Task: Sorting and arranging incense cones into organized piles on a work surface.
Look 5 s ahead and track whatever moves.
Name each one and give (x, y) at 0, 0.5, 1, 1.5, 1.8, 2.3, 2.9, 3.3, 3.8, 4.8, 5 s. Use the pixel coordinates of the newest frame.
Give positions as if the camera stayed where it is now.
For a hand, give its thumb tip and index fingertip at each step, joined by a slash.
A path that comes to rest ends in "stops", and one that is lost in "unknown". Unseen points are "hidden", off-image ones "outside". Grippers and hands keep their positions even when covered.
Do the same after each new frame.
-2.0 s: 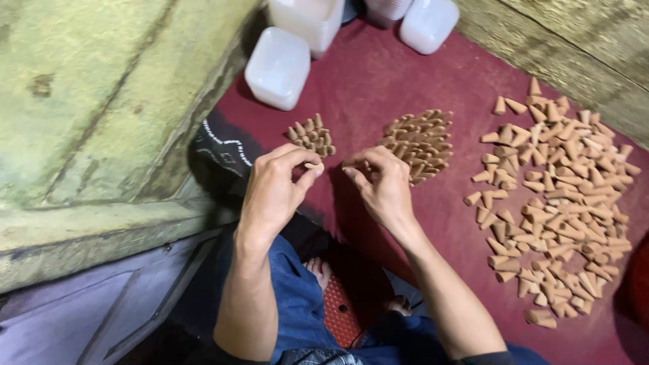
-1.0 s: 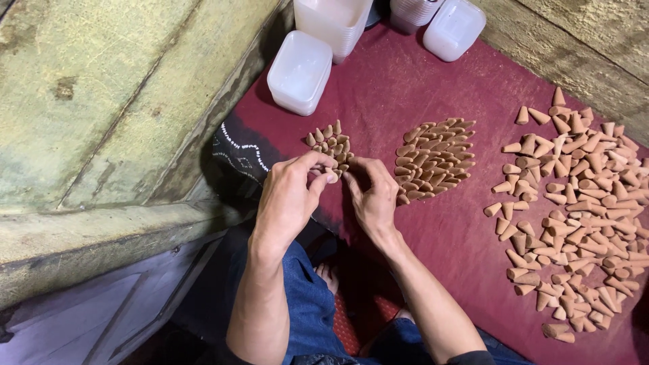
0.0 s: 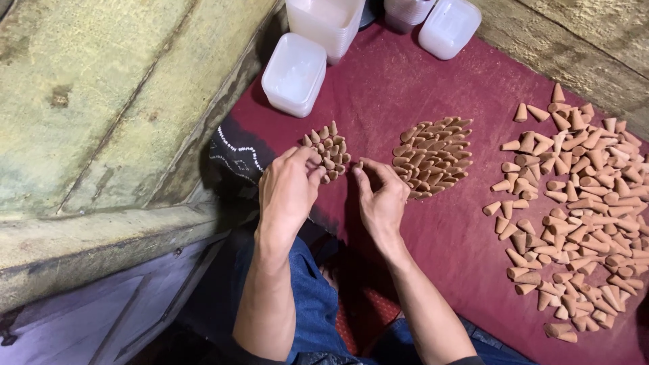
tan incense cone: hidden hidden hidden hidden hidden hidden hidden (534, 255) (413, 217) (346, 173) (345, 172)
left hand: (321, 173)/(321, 164) (321, 186)/(319, 180) (318, 185)/(317, 180) (330, 169)/(333, 160) (445, 218)/(458, 212) (511, 262)/(524, 266) (513, 267)/(513, 262) (520, 268)/(535, 248) (409, 225)/(415, 215) (329, 199)/(324, 189) (330, 198)/(324, 189)
right hand: (357, 169)/(359, 159) (349, 173)/(351, 162) (349, 175)/(351, 162) (389, 196)/(392, 168) (518, 258)/(538, 227) (564, 280)/(568, 266) (533, 270)/(535, 262) (536, 272)/(542, 252) (409, 234)/(413, 208) (342, 178)/(345, 171) (343, 177)/(347, 170)

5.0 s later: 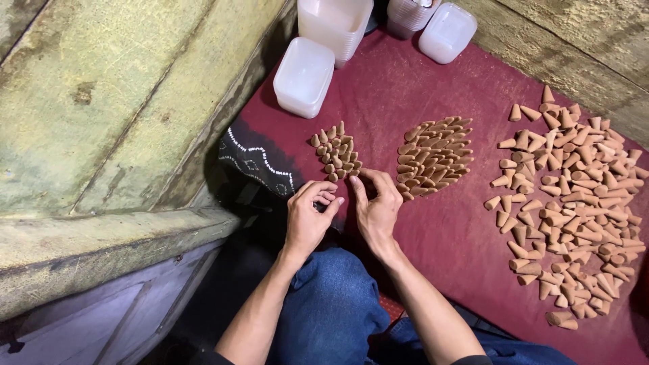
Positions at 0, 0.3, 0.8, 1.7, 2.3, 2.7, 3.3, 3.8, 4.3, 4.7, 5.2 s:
tan incense cone: hidden hidden hidden hidden hidden hidden (517, 237) (374, 211) (348, 193) (350, 188) (350, 186)
left hand: (341, 198)/(335, 188) (342, 198)/(335, 189) (387, 229)/(386, 212) (501, 254)/(518, 222) (495, 253)/(519, 222) (493, 258)/(518, 224) (518, 248)/(527, 236) (378, 217)/(379, 203) (347, 200)/(350, 188) stops
right hand: (353, 176)/(357, 170) (350, 179)/(358, 170) (409, 214)/(417, 198) (554, 226)/(558, 218) (569, 245)/(571, 239) (556, 232)/(562, 225) (505, 243)/(513, 226) (374, 219)/(380, 201) (351, 194)/(356, 189) stops

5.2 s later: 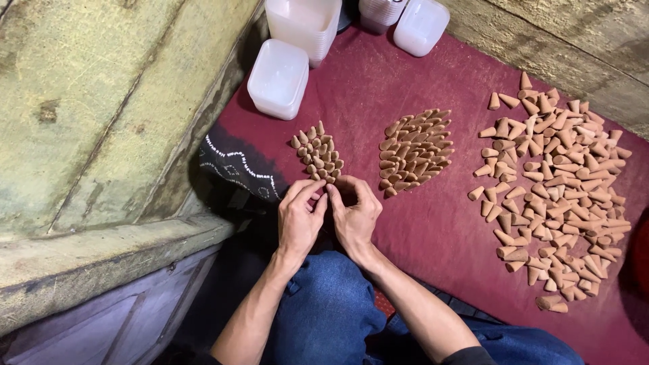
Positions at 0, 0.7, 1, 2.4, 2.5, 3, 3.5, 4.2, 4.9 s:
left hand: (325, 195)/(327, 183) (325, 196)/(313, 185) stops

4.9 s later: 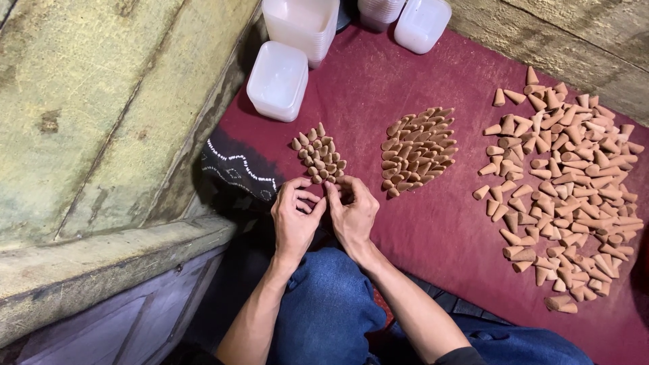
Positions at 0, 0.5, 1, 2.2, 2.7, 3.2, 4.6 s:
tan incense cone: hidden hidden hidden hidden hidden (557, 228) (330, 189)
left hand: (324, 198)/(309, 186) (323, 199)/(309, 185) (324, 201)/(310, 185) (550, 245)/(554, 230) (547, 246)/(551, 236) (569, 249)/(563, 226) (326, 207)/(327, 192)
right hand: (327, 182)/(335, 182) (329, 183)/(336, 181) (328, 185)/(338, 180) (552, 249)/(551, 244) (568, 241)/(561, 237) (572, 242)/(575, 230) (331, 193)/(335, 189)

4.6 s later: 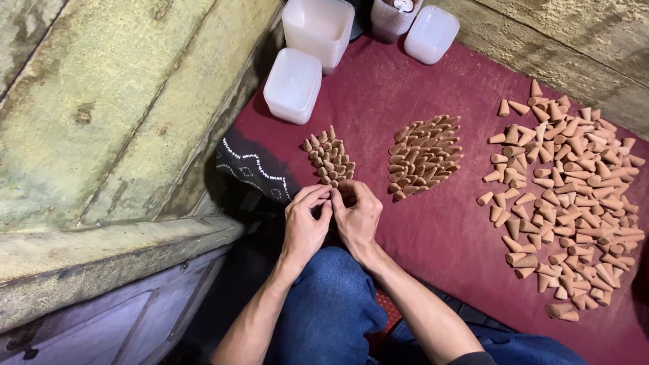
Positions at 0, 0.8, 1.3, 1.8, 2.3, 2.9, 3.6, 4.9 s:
tan incense cone: hidden hidden hidden hidden hidden hidden (489, 192) (339, 134)
tan incense cone: hidden hidden hidden hidden hidden hidden (452, 172) (313, 134)
left hand: (329, 201)/(331, 187) (342, 209)/(339, 192) (489, 254)/(497, 237) (564, 215)/(563, 210) (545, 204)/(544, 203) (548, 201)/(549, 197) (456, 175)/(464, 164) (313, 139)/(312, 129)
right hand: (334, 189)/(339, 185) (382, 209)/(389, 204) (546, 250)/(557, 236) (566, 215)/(570, 207) (568, 210)/(571, 205) (568, 205)/(572, 205) (488, 196)/(493, 180) (343, 139)/(343, 134)

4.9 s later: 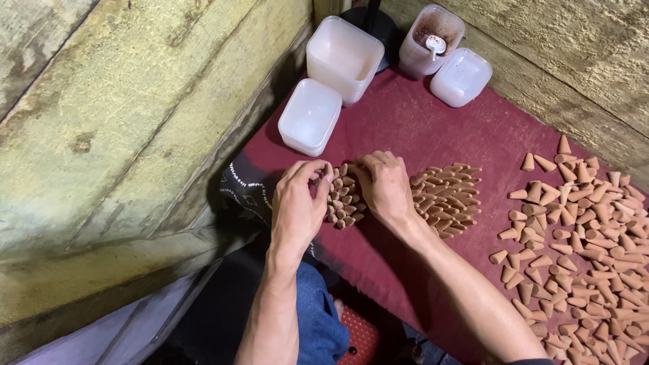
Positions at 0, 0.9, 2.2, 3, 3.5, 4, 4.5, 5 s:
tan incense cone: (328, 170) (368, 174) (320, 175) stops
left hand: (327, 176)/(327, 165) (367, 181)/(369, 168) (319, 175)/(323, 164) (306, 188)/(308, 172) (307, 189)/(305, 171) (303, 185)/(304, 169) (301, 161)/(270, 132) (303, 170)/(282, 139)
right hand: (357, 171)/(358, 165) (371, 173)/(370, 164) (375, 170)/(369, 158) (359, 168)/(360, 165) (357, 170)/(356, 165) (355, 170)/(353, 165) (334, 147)/(344, 132) (313, 130)/(327, 111)

